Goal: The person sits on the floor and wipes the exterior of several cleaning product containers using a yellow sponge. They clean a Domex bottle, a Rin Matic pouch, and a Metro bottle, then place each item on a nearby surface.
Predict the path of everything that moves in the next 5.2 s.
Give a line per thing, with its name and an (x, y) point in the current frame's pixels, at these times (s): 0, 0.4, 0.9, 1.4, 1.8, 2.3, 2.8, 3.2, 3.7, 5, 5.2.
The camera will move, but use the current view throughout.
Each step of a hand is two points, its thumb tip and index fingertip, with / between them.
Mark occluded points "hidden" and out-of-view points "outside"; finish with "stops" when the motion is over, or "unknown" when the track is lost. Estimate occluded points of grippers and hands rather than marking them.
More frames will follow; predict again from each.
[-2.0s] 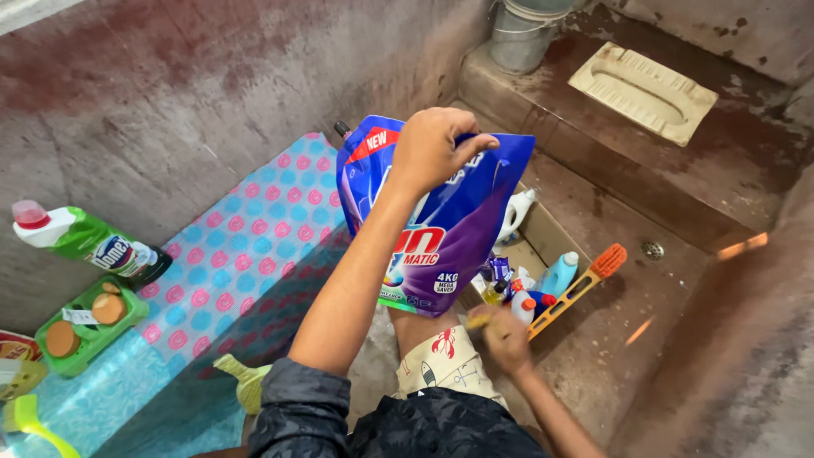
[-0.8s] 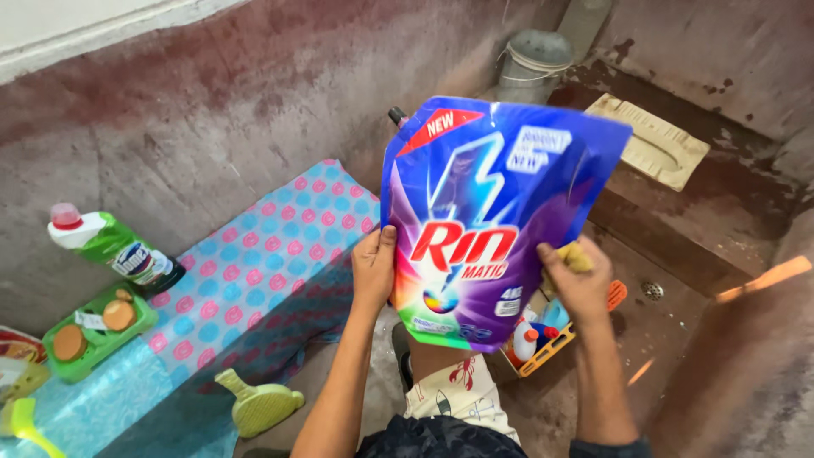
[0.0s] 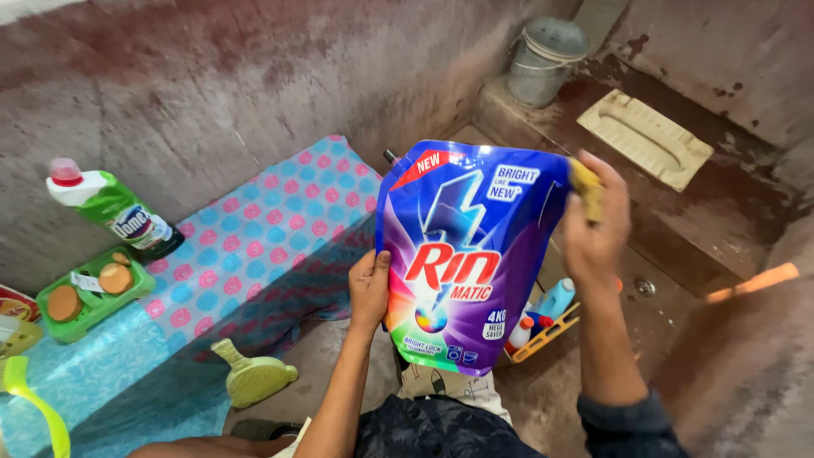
blue Rin Matic detergent pouch: (463, 257) (456, 241) (454, 251) (504, 235) (485, 235) (470, 230) (438, 274) (447, 280) (461, 283) (450, 282) (446, 281)
yellow sponge: (586, 186) (414, 288) (540, 274) (596, 290) (510, 311) (445, 308) (471, 334) (534, 284) (558, 283) (411, 198) (388, 207)
left hand: (385, 256)/(391, 271) (384, 252)/(388, 272) (380, 254)/(382, 274) (420, 210)/(434, 214) (490, 205)/(501, 198) (392, 255)/(409, 190) (348, 258)/(366, 249) (354, 270)/(373, 258) (376, 230)/(404, 231) (370, 233)/(402, 229) (364, 234)/(397, 231)
right hand: (578, 197)/(588, 159) (420, 311)/(402, 282) (543, 252)/(537, 252) (560, 277)/(550, 263) (470, 283)/(471, 282) (419, 282)/(436, 300) (434, 323)/(440, 318) (521, 273)/(514, 267) (535, 276)/(533, 285) (433, 225)/(403, 201) (405, 243)/(375, 217)

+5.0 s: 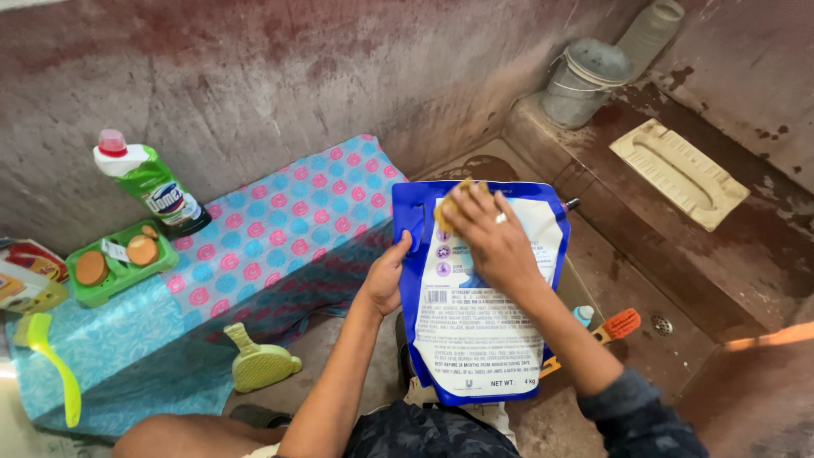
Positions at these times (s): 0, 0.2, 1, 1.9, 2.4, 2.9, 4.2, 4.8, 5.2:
blue Rin Matic detergent pouch: (478, 293) (475, 291) (470, 286) (474, 287) (461, 293) (460, 286) (454, 288) (450, 283) (445, 283)
yellow sponge: (455, 204) (432, 209) (394, 169) (414, 352) (490, 163) (455, 272) (517, 243) (529, 268) (558, 368)
left hand: (407, 231)/(437, 232) (400, 232)/(432, 234) (377, 225)/(416, 216) (390, 231)/(414, 226) (382, 235)/(408, 229) (384, 231)/(407, 224) (379, 232)/(405, 227) (376, 233)/(407, 229) (363, 236)/(394, 229)
right hand: (473, 233)/(448, 205) (443, 247)/(418, 217) (399, 212)/(375, 182) (424, 403)/(406, 386) (503, 202)/(477, 178) (462, 314)/(437, 286) (531, 288)/(504, 260) (537, 292)/(527, 270) (581, 358)/(564, 352)

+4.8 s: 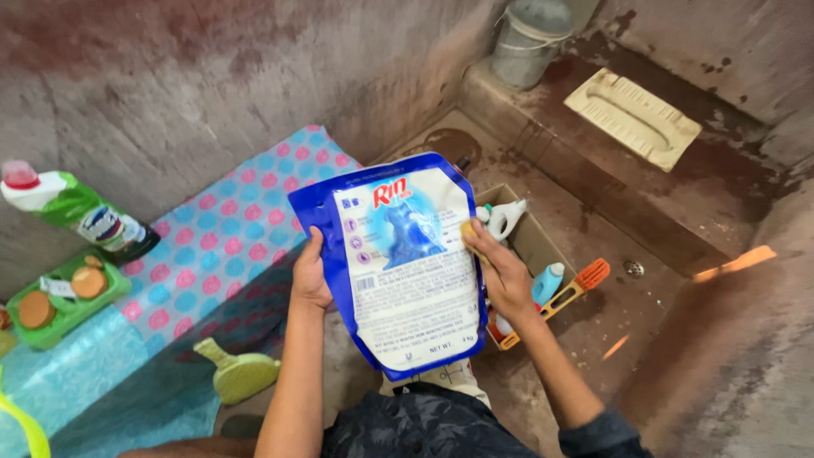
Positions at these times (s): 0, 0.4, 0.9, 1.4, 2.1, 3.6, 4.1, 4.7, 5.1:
blue Rin Matic detergent pouch: (401, 265) (395, 266) (408, 261) (406, 266) (415, 226) (402, 242) (395, 246) (412, 251) (394, 243)
yellow sponge: (472, 235) (516, 327) (457, 331) (511, 247) hidden (442, 207) (499, 234) (489, 269) (471, 272)
left hand: (315, 227)/(347, 218) (301, 233)/(333, 220) (322, 219)/(354, 211) (317, 224)/(348, 213) (339, 130)/(348, 127) (403, 304)/(412, 293) (321, 258)/(327, 263) (352, 289)/(348, 281) (336, 297)/(335, 289)
right hand: (483, 258)/(470, 237) (536, 313)/(519, 311) (468, 363)/(444, 349) (498, 241)/(496, 234) (492, 257)/(512, 274) (412, 178)/(389, 175) (484, 210)/(487, 205) (484, 240)/(484, 226) (463, 249)/(462, 243)

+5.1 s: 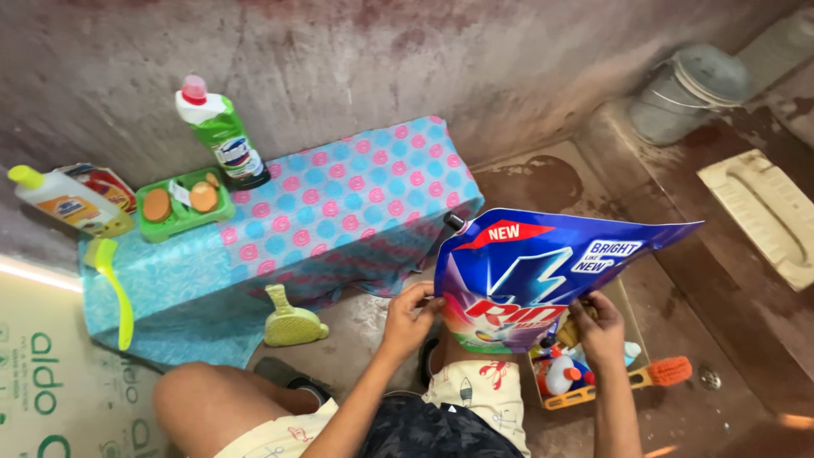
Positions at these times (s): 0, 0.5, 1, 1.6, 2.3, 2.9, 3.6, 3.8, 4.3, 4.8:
blue Rin Matic detergent pouch: (528, 277) (442, 146) (360, 100) (359, 107) (358, 108) (357, 104) (364, 118) stops
yellow sponge: (571, 328) (506, 205) (414, 142) (408, 146) (405, 168) (399, 170) (424, 207) (437, 231) (481, 245) (578, 298)
left hand: (440, 301)/(443, 293) (366, 194)/(362, 196) (310, 140)/(309, 141) (313, 148)/(312, 151) (318, 161)/(316, 158) (328, 164)/(323, 154) (402, 209)/(401, 202) (433, 223)/(432, 216) (479, 236)/(476, 228) (573, 300)/(572, 289)
right hand: (572, 301)/(572, 295) (502, 181)/(504, 176) (409, 115)/(413, 117) (403, 122)/(408, 118) (404, 145)/(405, 132) (399, 150)/(402, 129) (432, 194)/(430, 183) (447, 215)/(442, 207) (486, 243)/(479, 237) (602, 297)/(582, 286)

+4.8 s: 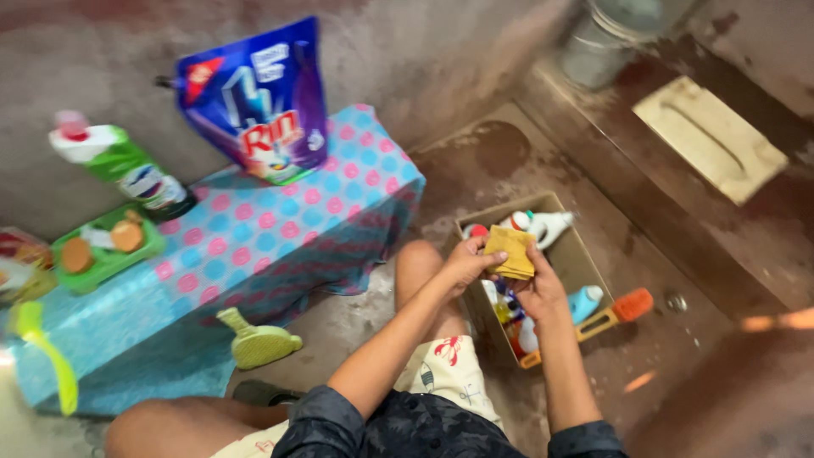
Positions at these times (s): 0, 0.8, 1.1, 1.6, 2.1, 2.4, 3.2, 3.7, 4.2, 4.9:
yellow sponge: (510, 252) (530, 303) (528, 299) (515, 241) (480, 226) (491, 223) (621, 172) (597, 146) (513, 208) (481, 270)
grey Metro bottle with red cap: (476, 237) (476, 237) (476, 237) (476, 237) (476, 237) (486, 229) (571, 218) (541, 229) (452, 265) (446, 270)
left hand: (505, 255)/(505, 245) (528, 291)/(522, 289) (526, 287)/(521, 287) (515, 252)/(514, 253) (510, 236)/(510, 236) (508, 237)/(506, 236) (565, 256)/(542, 190) (551, 265)/(539, 179) (458, 295)/(446, 225) (455, 304)/(440, 236)
right hand: (530, 245)/(513, 240) (537, 294)/(531, 288) (530, 293)/(528, 286) (518, 245)/(523, 236) (474, 240)/(481, 220) (483, 235)/(493, 214) (605, 203)/(604, 169) (581, 189)/(569, 146) (517, 213)/(505, 198) (480, 277)/(480, 259)

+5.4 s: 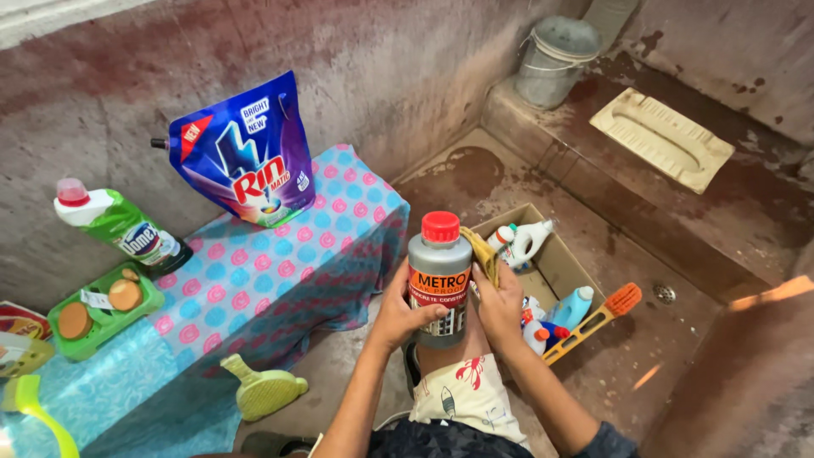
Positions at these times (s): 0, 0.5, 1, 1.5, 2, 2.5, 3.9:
yellow sponge: (481, 253) (456, 309) (459, 242) (448, 279) (420, 265) (411, 278) (398, 277)
grey Metro bottle with red cap: (439, 281) (428, 268) (427, 267) (419, 257) (370, 231) (361, 231) (350, 237)
left hand: (446, 311)/(428, 247) (431, 295)/(417, 246) (427, 287)/(414, 240) (409, 263)/(415, 241) (350, 237)/(364, 213) (352, 241)/(339, 216) (339, 242)/(337, 216)
right hand: (474, 267)/(474, 241) (471, 333)/(456, 295) (470, 268)/(456, 224) (467, 299)/(449, 265) (435, 287)/(418, 245) (412, 299)/(409, 260) (401, 300)/(395, 268)

